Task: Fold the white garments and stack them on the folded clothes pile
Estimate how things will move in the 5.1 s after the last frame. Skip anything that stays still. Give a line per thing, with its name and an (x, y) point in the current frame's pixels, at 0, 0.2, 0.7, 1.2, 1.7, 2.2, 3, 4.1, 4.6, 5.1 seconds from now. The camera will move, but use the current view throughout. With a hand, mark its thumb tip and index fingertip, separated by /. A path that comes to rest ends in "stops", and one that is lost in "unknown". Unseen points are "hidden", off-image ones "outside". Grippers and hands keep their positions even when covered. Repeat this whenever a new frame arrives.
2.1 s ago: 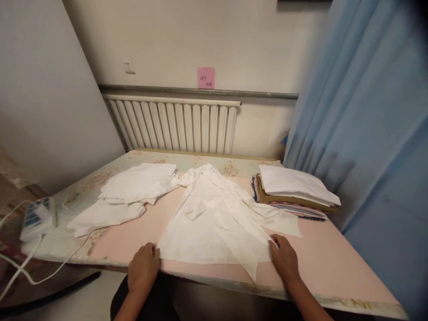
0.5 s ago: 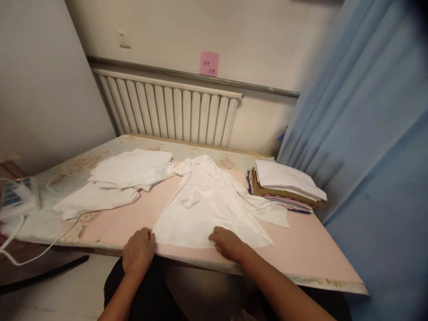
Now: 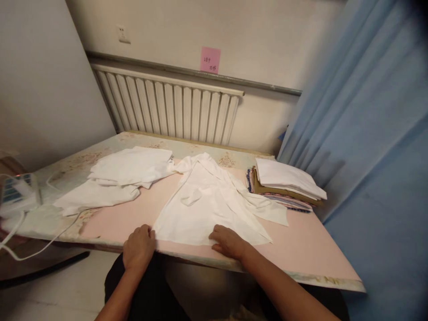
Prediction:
left hand: (152, 229)/(151, 233) (152, 230)/(150, 232) (152, 229)/(151, 232) (152, 230)/(150, 233) (152, 230)/(150, 233) (152, 230)/(150, 234) (152, 230)/(150, 233) (146, 237)/(146, 240) stops
right hand: (214, 246)/(210, 241) (214, 246)/(211, 241) (214, 240)/(213, 243) (207, 217)/(204, 220) (217, 236)/(213, 232) (220, 234)/(217, 237) (217, 242)/(213, 242) (218, 253)/(213, 251) (211, 236)/(207, 234) (220, 230)/(215, 230)

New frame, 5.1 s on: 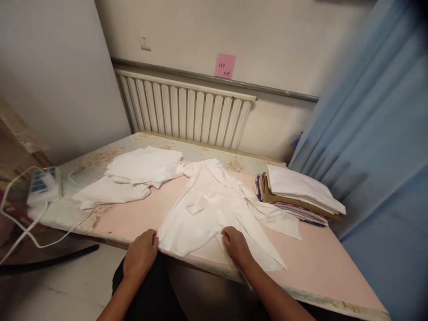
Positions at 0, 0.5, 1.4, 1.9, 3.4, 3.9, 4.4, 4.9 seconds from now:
right hand: (227, 236)/(222, 236) (223, 246)/(218, 238) (217, 252)/(215, 251) (218, 249)/(215, 252) (214, 251)/(212, 253) (209, 248)/(209, 249) (214, 235)/(211, 229) (223, 245)/(214, 244)

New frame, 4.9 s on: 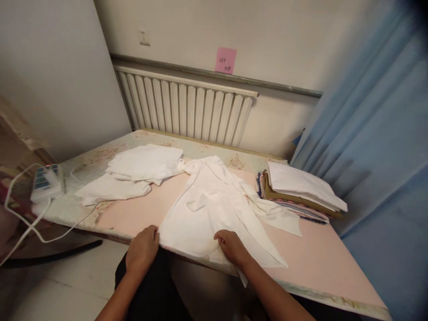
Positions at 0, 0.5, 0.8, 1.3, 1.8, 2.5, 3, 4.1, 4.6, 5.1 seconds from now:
left hand: (157, 233)/(157, 235) (156, 233)/(158, 235) (156, 233)/(158, 234) (156, 234)/(157, 234) (178, 191)/(179, 195) (193, 173)/(189, 173) (188, 171)/(187, 170) (186, 172)/(184, 174) (186, 187)/(185, 183) (190, 197)/(190, 193)
right hand: (223, 241)/(214, 240) (226, 244)/(218, 244) (225, 240)/(215, 238) (212, 237)/(208, 225) stops

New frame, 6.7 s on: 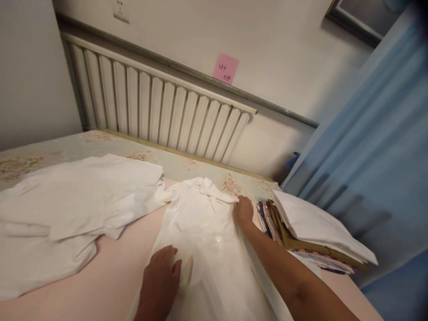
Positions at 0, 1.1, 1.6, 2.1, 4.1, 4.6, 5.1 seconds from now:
left hand: (175, 261)/(176, 251) (174, 261)/(176, 252) (174, 261)/(176, 252) (174, 260)/(177, 252) (173, 259)/(176, 257) stops
right hand: (238, 204)/(237, 201) (217, 213)/(221, 211) (216, 216)/(219, 215) (218, 227)/(219, 225) (215, 211)/(218, 210) (220, 213)/(221, 209) (224, 214)/(221, 210)

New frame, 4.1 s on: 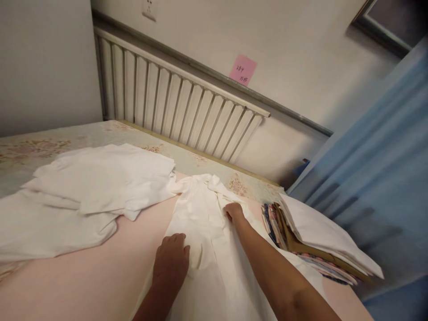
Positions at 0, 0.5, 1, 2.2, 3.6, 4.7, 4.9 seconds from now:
white long-sleeved shirt: (215, 250) (215, 250) (215, 249) (215, 260) (219, 262) (220, 269) (218, 270)
left hand: (183, 245)/(185, 243) (183, 245)/(185, 245) (183, 247)/(186, 246) (165, 246)/(167, 243) (161, 248)/(162, 242) (154, 262)/(159, 252) (154, 262)/(159, 252)
right hand: (221, 207)/(224, 206) (226, 210)/(227, 206) (230, 211)/(227, 206) (192, 287)/(182, 286) (198, 317)/(185, 319) outside outside

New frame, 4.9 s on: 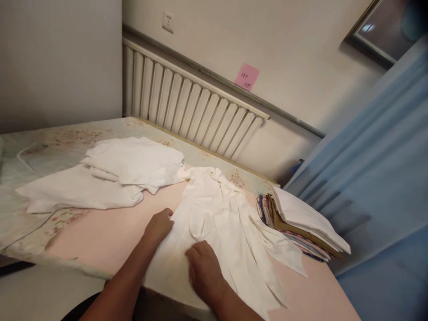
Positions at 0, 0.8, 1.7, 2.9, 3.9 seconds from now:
right hand: (195, 261)/(187, 261) (184, 280)/(181, 280) (187, 279)/(182, 279) (149, 311)/(146, 275) (189, 191)/(185, 188)

